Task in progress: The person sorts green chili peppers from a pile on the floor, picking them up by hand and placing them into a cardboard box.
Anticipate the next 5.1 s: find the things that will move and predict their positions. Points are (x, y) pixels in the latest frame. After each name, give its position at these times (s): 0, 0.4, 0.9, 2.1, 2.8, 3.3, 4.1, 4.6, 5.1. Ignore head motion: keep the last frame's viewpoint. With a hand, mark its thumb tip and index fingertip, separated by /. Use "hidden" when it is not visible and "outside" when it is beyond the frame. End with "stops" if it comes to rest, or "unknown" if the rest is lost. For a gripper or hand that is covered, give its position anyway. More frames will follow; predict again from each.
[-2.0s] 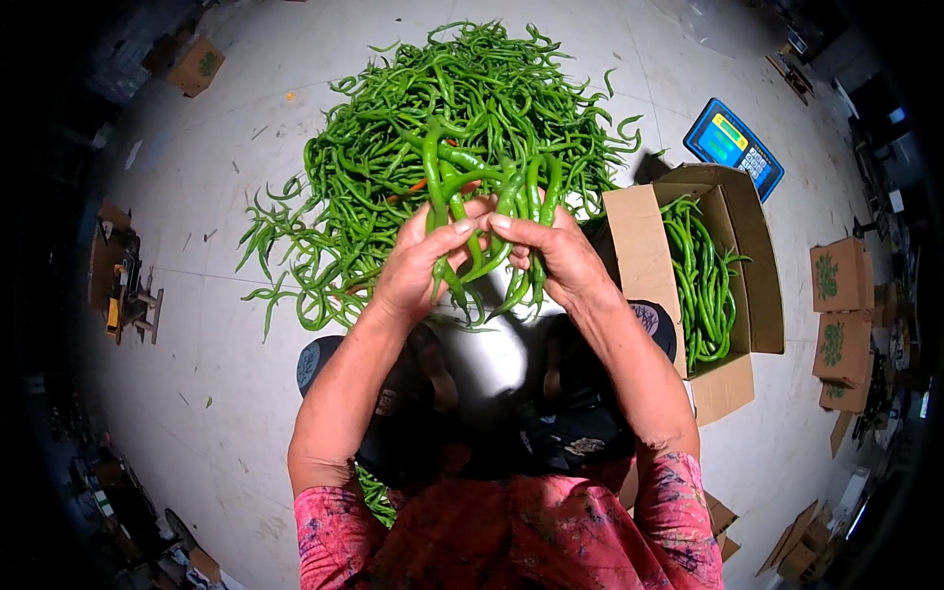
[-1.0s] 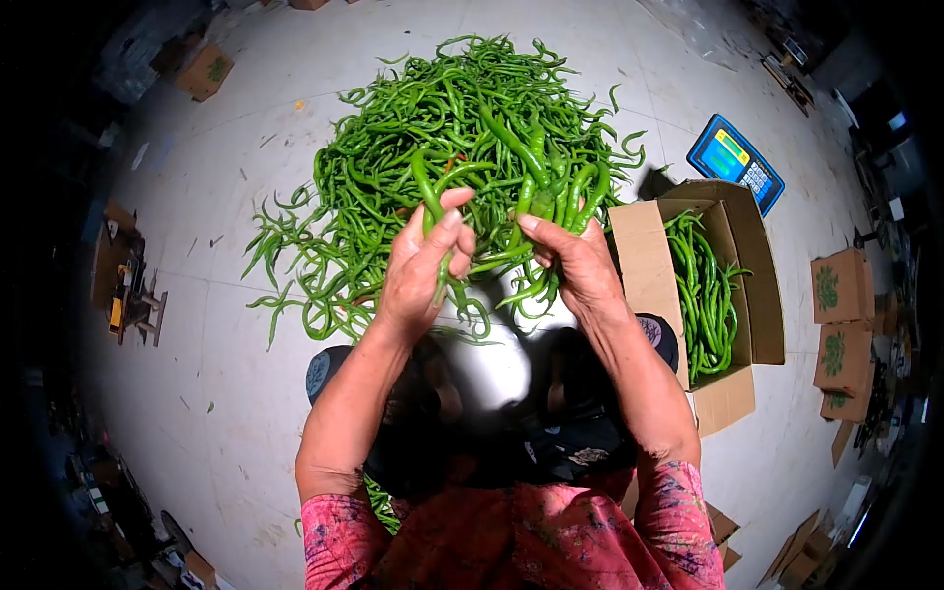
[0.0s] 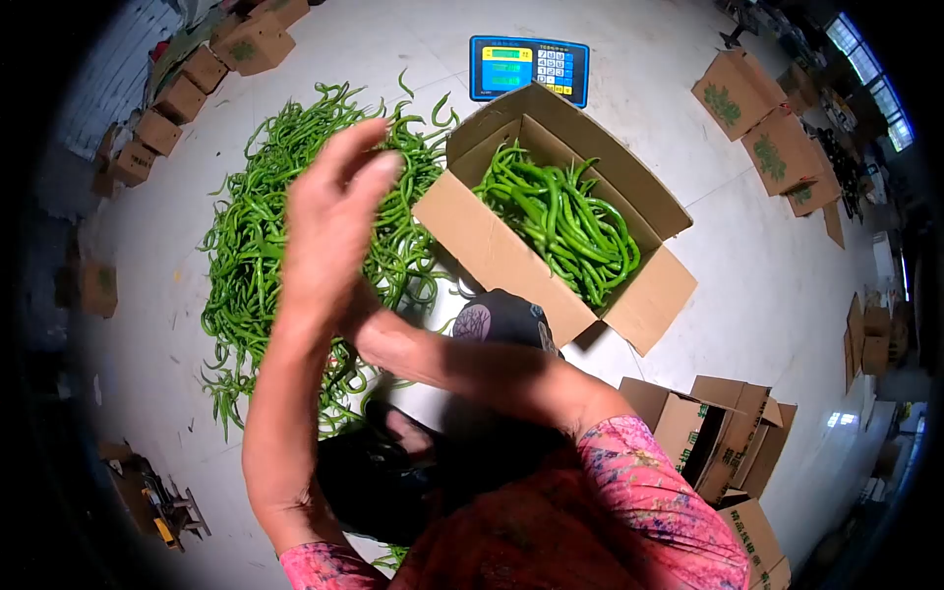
bunch of green chili peppers: (301, 279) (295, 273) (280, 298) (300, 324) (329, 295) (308, 291) (271, 284) (260, 344) (275, 339)
few green chili peppers: hidden hidden hidden (254, 351) (246, 312) (589, 141) hidden hidden hidden
left hand: (390, 157)/(379, 132) (249, 301)/(253, 285) (239, 329)/(245, 312) (248, 337)/(261, 318) (258, 313)/(250, 282) (534, 146)/(572, 117) (281, 315)/(288, 289) (245, 332)/(251, 310) (253, 330)/(261, 302)
right hand: (309, 305)/(307, 286) (283, 317)/(281, 292) (274, 334)/(270, 314) (284, 326)/(286, 317) (301, 319)/(307, 305) (305, 337)/(294, 341) (311, 332)/(281, 279) (286, 345)/(276, 327) (300, 342)/(307, 340)

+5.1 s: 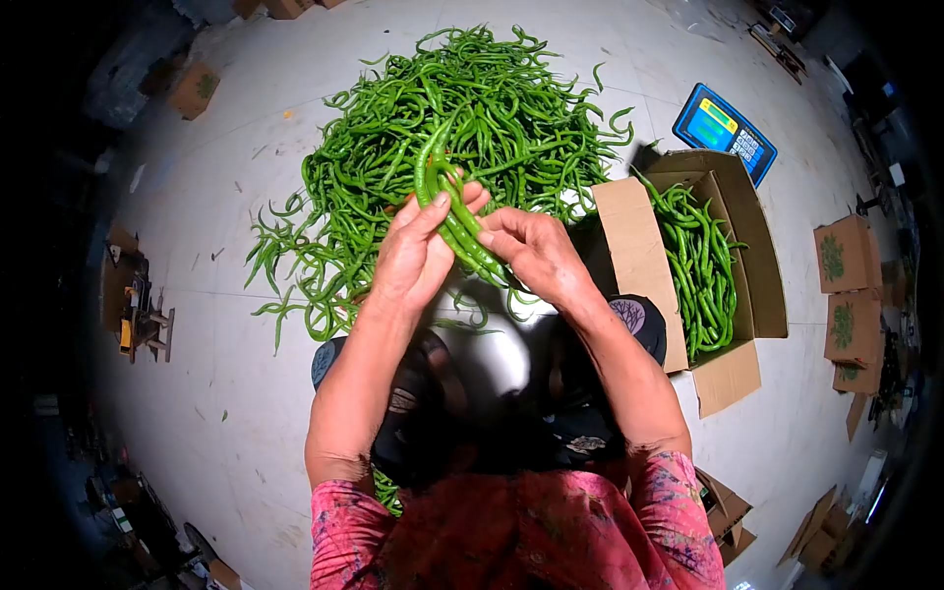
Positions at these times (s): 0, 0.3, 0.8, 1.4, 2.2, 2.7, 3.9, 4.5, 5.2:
bunch of green chili peppers: (456, 218) (438, 213) (645, 186) hidden hidden hidden hidden hidden hidden
left hand: (442, 194)/(458, 174) (412, 182)/(424, 165) (648, 165)/(651, 149) (623, 249)/(632, 253) (563, 265)/(567, 266) (564, 268)/(568, 270) (501, 194)/(506, 192) (368, 362)/(371, 358) (336, 335)/(323, 322)
right hand: (486, 237)/(486, 240) (523, 189)/(509, 194) (457, 372)/(453, 366) (459, 384)/(454, 363) (488, 363)/(497, 304) (483, 390)/(492, 324) (505, 354)/(486, 303) (486, 336)/(461, 308) (472, 323)/(455, 294)

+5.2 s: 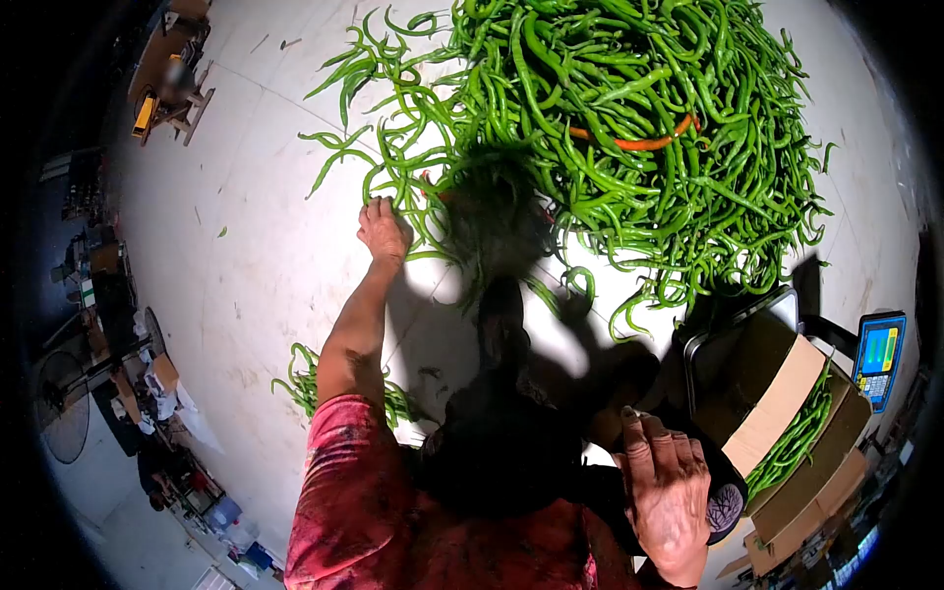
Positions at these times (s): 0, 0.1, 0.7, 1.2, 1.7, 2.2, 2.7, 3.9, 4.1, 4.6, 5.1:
handful of curved green chili peppers: (383, 184) (382, 187) (407, 247) (429, 169) (419, 159) (499, 112) (729, 252) (778, 489) (788, 513) (798, 486) (781, 466)
left hand: (397, 223)/(388, 199) (397, 220)/(391, 201) (402, 237)/(404, 233) (429, 162)/(434, 146) (428, 148)/(431, 135) (565, 109)/(570, 99) (818, 439)/(813, 405) outside/(796, 575) outside/(799, 587) (823, 552)/(820, 548) (813, 532)/(809, 522)
right hand: (625, 460)/(636, 415) (624, 457)/(635, 412) (614, 454)/(621, 407) (622, 444)/(624, 388) (626, 460)/(635, 411) (625, 518)/(641, 484) outside/(728, 579) outside outside outside/(748, 566) (697, 521)/(713, 516)

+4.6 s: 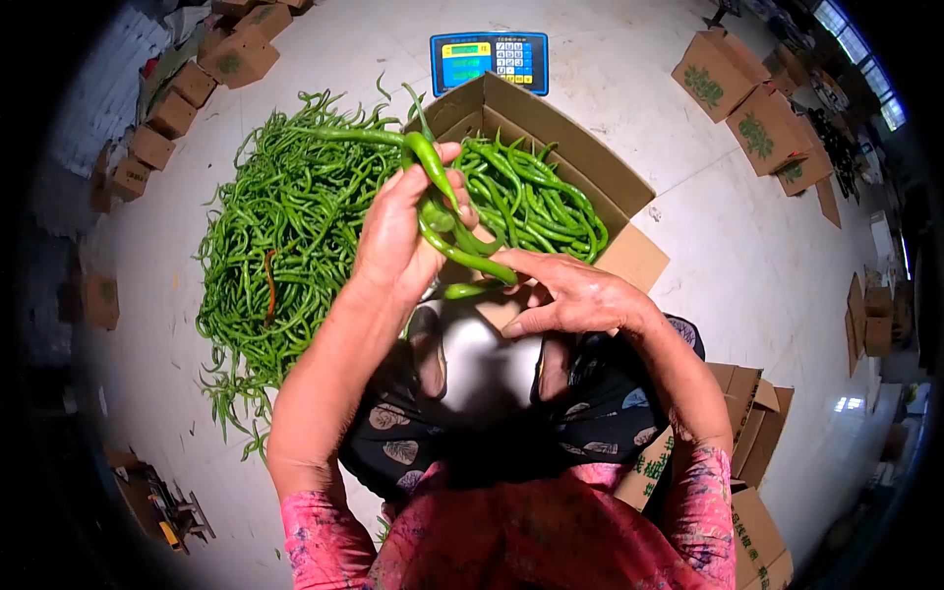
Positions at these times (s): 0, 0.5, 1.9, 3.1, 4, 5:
handful of curved green chili peppers: (440, 206) (463, 195) (459, 188) (464, 186) (496, 190) (569, 178)
left hand: (424, 157)/(454, 151) (465, 167)/(482, 170) (473, 195)/(483, 204) (477, 192)/(492, 196) (450, 156)/(462, 151) (488, 146)/(508, 152)
right hand: (511, 330)/(485, 269) (540, 313)/(551, 289) (513, 307)/(512, 290) (518, 279)/(510, 272) (560, 239)/(552, 216) (620, 212)/(585, 205)

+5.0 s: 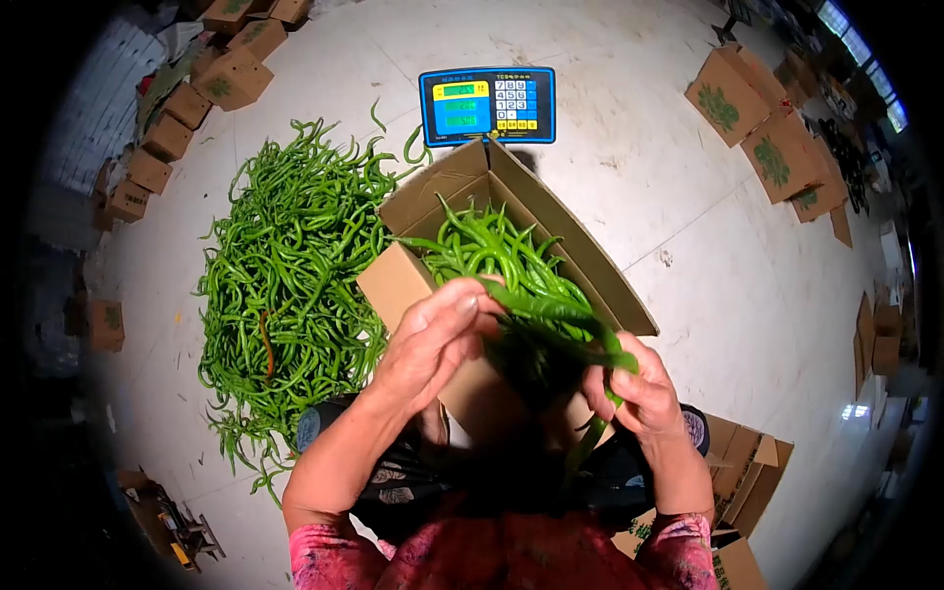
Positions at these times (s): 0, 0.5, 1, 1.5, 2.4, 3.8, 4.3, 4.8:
handful of curved green chili peppers: (568, 327) (546, 369) (625, 343) (608, 354) (554, 387) hidden hidden hidden
left hand: (471, 292)/(498, 282) (447, 291)/(478, 293) (474, 316)/(478, 296) (533, 399)/(546, 376) (555, 444)/(554, 432) (394, 352)/(373, 321) (423, 339)/(419, 318) (413, 324)/(410, 298)
right hand: (622, 375)/(585, 352) (573, 392)/(548, 359) (667, 348)/(627, 344) (641, 360)/(599, 354) (561, 405)/(541, 384) (620, 305)/(629, 282) (610, 355)/(610, 343) (604, 336)/(611, 324)

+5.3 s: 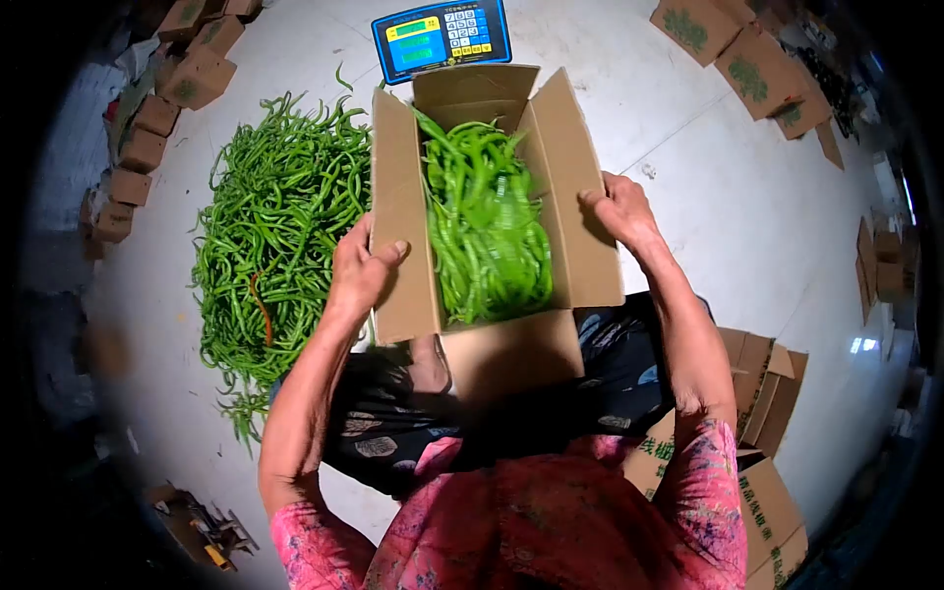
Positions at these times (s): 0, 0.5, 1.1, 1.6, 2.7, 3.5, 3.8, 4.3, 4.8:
green chili pepper: hidden (439, 306) (439, 306) (456, 251) (485, 224) hidden hidden hidden hidden
pair of long green chili peppers: hidden hidden (471, 135) (471, 135) (471, 135) (471, 135) (477, 132) (497, 110) (556, 209)
left hand: (400, 243)/(396, 215) (386, 232)/(385, 213) (445, 236)/(440, 205) (445, 280)/(444, 271) (483, 237)/(476, 231) (474, 134)/(458, 115) (467, 132)/(464, 129) (429, 93)/(440, 81) (547, 291)/(557, 274)
right hand: (584, 190)/(584, 196) (578, 220)/(580, 217) (574, 210)/(590, 158) (584, 197)/(587, 169) (575, 201)/(576, 182) (569, 208)/(570, 185) (568, 212)/(570, 187) (573, 215)/(576, 189) (572, 180)/(535, 191)

